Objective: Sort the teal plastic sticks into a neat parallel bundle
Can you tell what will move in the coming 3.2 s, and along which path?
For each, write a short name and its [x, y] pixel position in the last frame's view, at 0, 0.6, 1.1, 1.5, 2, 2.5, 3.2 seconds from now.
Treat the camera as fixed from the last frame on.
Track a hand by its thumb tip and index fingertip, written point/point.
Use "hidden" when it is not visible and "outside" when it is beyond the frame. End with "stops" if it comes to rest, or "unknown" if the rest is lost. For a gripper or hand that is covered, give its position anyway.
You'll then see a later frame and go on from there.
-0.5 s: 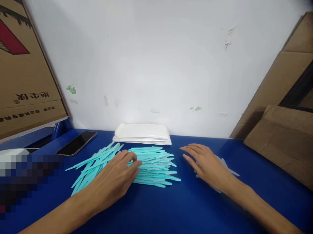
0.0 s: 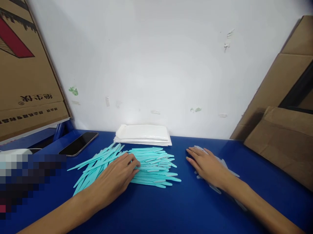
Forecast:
teal plastic stick: hidden hidden hidden [149, 164] [151, 165] [154, 173] [155, 168]
translucent plastic cap: hidden hidden [190, 157] [178, 160] [174, 168] [170, 175] [174, 169]
left hand: [137, 169]/[138, 171] [138, 168]/[140, 170] [137, 168]/[140, 170] [135, 167]/[141, 170] [139, 169]/[143, 168] [142, 177]/[148, 175] [142, 171]/[147, 166]
right hand: [188, 159]/[184, 151] [191, 157]/[186, 154] [198, 163]/[190, 160] [183, 164]/[176, 160] [181, 169]/[175, 166] [178, 176]/[171, 172] [182, 169]/[177, 165]

